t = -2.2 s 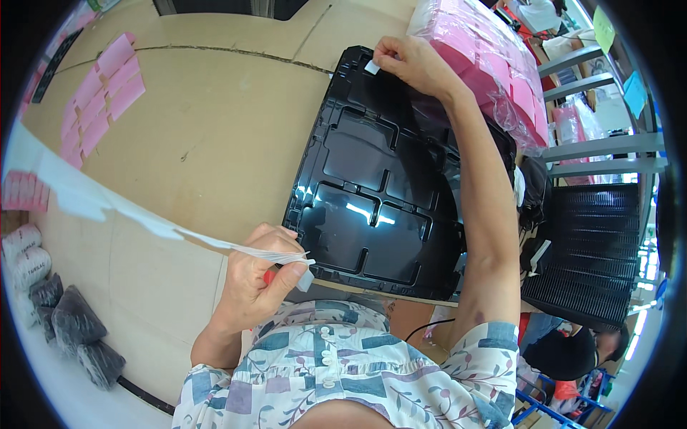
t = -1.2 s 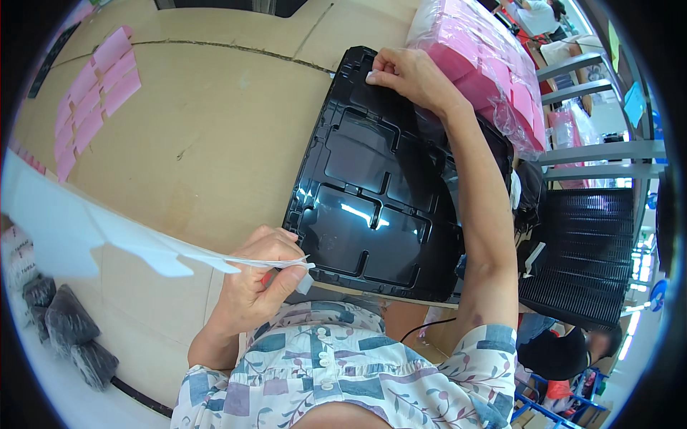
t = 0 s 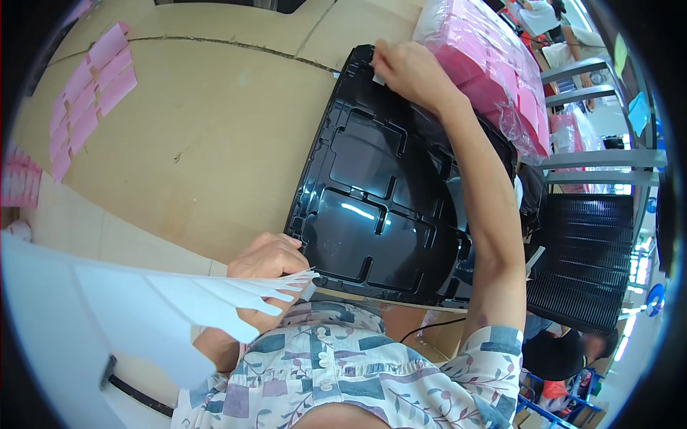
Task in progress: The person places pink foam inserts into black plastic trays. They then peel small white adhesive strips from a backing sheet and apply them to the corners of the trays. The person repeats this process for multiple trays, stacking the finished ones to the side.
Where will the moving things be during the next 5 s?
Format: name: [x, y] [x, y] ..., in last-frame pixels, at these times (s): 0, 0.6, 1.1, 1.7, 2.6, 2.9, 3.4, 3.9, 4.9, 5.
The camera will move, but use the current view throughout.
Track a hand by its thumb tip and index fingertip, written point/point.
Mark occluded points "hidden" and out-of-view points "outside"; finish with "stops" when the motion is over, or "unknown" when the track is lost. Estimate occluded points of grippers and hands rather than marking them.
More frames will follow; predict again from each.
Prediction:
long white notched backing sheet: [193, 299] [205, 316] [206, 325] [208, 332] [220, 332] [204, 329] [184, 200] [237, 294] [305, 222] [293, 211]
left hand: [312, 279]/[305, 278] [314, 278]/[306, 280] [313, 280]/[303, 281] [311, 281]/[302, 282] [307, 281]/[300, 281] [310, 279]/[301, 282] [266, 274]/[267, 263] [284, 290]/[292, 268] [369, 285]/[371, 279] [370, 280]/[370, 279]
right hand: [377, 56]/[387, 58] [392, 73]/[395, 72] [401, 66]/[406, 77] [382, 69]/[383, 65] [380, 76]/[380, 70] [367, 85]/[369, 84] [518, 316]/[518, 307] [457, 326]/[456, 323] [391, 289]/[391, 280] [389, 288]/[395, 281]

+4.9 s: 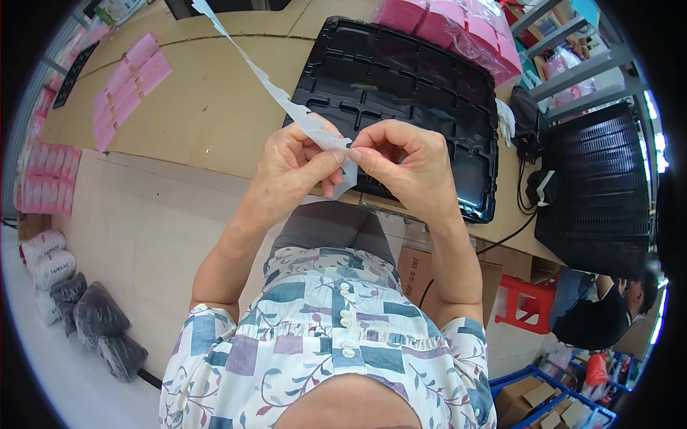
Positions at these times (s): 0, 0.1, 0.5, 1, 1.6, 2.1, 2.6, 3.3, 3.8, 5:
long white notched backing sheet: [277, 93] [269, 87] [266, 62] [234, 84] [233, 87] [222, 99] [216, 107] [272, 50] [267, 56] [226, 104]
small white adhesive strip: [349, 151] [347, 150] [364, 108] [350, 41] [349, 41] [345, 42] [370, 17] hidden hidden hidden
small white adhesive strip: hidden hidden hidden hidden hidden hidden hidden [313, 109] [331, 108] [490, 90]
left hand: [338, 150]/[339, 144] [337, 144]/[339, 146] [317, 129]/[323, 126] [300, 143]/[308, 138] [301, 145]/[308, 137] [302, 147]/[310, 140] [303, 144]/[306, 144] [313, 109]/[315, 95] [325, 100]/[325, 103] [338, 172]/[339, 174]
right hand: [358, 152]/[361, 150] [358, 153]/[364, 150] [383, 108]/[387, 106] [354, 32]/[360, 33] [350, 36]/[358, 34] [348, 36]/[352, 32] [375, 16]/[375, 21] [322, 107]/[329, 109] [336, 115]/[343, 117] [495, 88]/[498, 92]

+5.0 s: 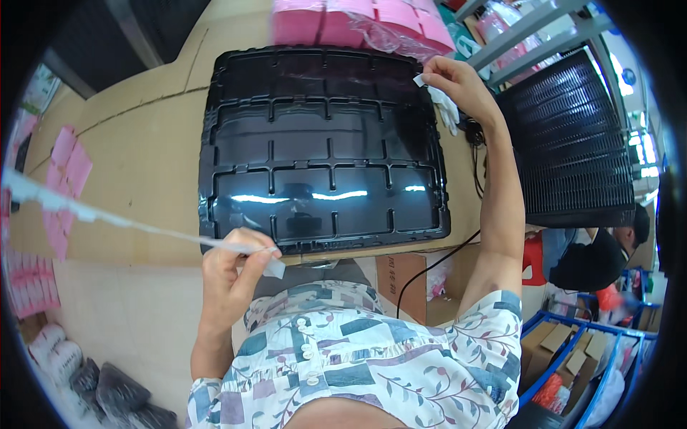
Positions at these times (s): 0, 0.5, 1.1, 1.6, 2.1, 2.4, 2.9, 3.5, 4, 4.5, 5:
long white notched backing sheet: [134, 225] [119, 239] [123, 247] [132, 254] [129, 246] [130, 244] [130, 248] [132, 209] [183, 180] [174, 185] [165, 229]
small white adhesive strip: [420, 79] [402, 80] [399, 79] [399, 79] [400, 79] [398, 79] hidden hidden hidden hidden hidden
small white adhesive strip: hidden hidden hidden hidden hidden hidden hidden hidden [286, 220] [282, 220] [442, 194]
left hand: [265, 250]/[267, 251] [253, 251]/[249, 252] [252, 252]/[249, 256] [253, 254]/[248, 258] [252, 247]/[249, 254] [249, 246]/[247, 253] [250, 246]/[247, 253] [258, 233]/[260, 224] [278, 227]/[270, 205] [263, 207]/[275, 219] [302, 278]/[301, 280]
right hand: [425, 76]/[430, 78] [405, 75]/[410, 72] [404, 72]/[409, 69] [405, 75]/[409, 72] [406, 74]/[411, 72] [401, 73]/[407, 71] [394, 78]/[400, 75] [405, 171]/[390, 169] [312, 200]/[299, 213] [298, 222]/[302, 215] [449, 189]/[451, 190]

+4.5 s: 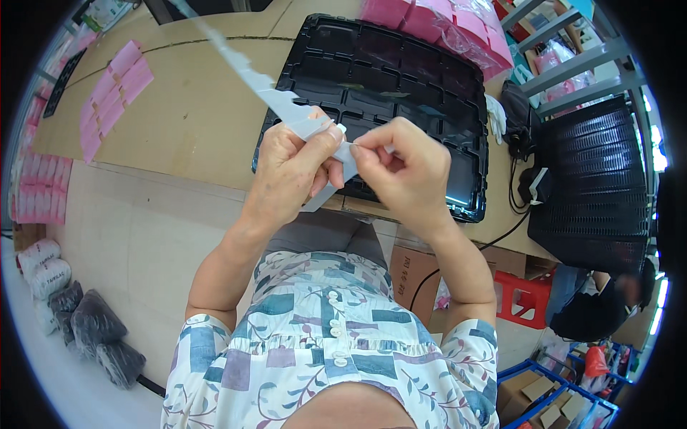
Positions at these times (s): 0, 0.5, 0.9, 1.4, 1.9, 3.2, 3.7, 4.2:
long white notched backing sheet: [261, 84] [234, 120] [262, 104] [256, 101] [255, 107] [258, 118] stops
small white adhesive strip: [348, 147] [482, 182] [456, 184] [452, 185] stops
left hand: [336, 128]/[341, 144] [345, 214]/[341, 217] [347, 181]/[348, 187] [340, 172]/[338, 183] stops
right hand: [361, 154]/[366, 148] [489, 178]/[490, 182] [462, 179]/[465, 175] [459, 180]/[465, 178] [459, 182]/[466, 180] [460, 186]/[467, 183] [458, 188]/[467, 187] [460, 183]/[469, 181]

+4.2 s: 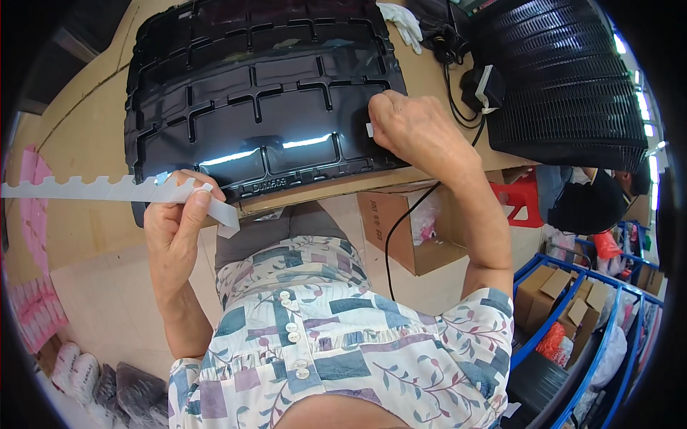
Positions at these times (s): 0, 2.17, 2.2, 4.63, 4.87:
long white notched backing sheet: [107, 191] [103, 190] [103, 190] [90, 194] [95, 161]
left hand: [202, 192]/[213, 196] [196, 186]/[202, 196] [196, 186]/[202, 196] [168, 198]/[176, 178] [192, 199]/[202, 182]
right hand: [379, 120]/[388, 115] [380, 134]/[387, 129] [380, 135]/[387, 130] [436, 212]/[439, 212] [449, 214]/[452, 216]

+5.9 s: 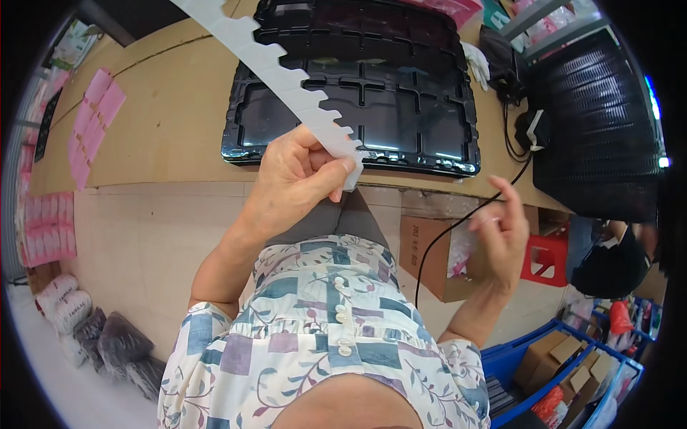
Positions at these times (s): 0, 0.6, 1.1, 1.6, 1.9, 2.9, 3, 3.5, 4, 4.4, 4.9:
long white notched backing sheet: [274, 73] [300, 26] [275, 66] [276, 59] [231, 68] [208, 84] [207, 85] [215, 92] [213, 91] stops
small white adhesive strip: hidden hidden [354, 153] [343, 148] [452, 150] [447, 138] stops
left hand: [346, 166]/[353, 151] [352, 161]/[363, 140] [345, 159]/[348, 141] [333, 128]/[346, 135] [307, 139]/[324, 140] [288, 132]/[303, 140] [288, 132]/[303, 140] [287, 133]/[302, 142] [282, 131]/[299, 140] stops
right hand: [492, 214]/[488, 201] [521, 239]/[523, 219] [362, 162]/[365, 143] [360, 154]/[360, 156] [462, 145]/[465, 144] [453, 130]/[458, 127] [454, 130]/[459, 126] [452, 137]/[460, 135] [454, 135]/[461, 135] [453, 136]/[460, 134] [455, 133]/[459, 128]

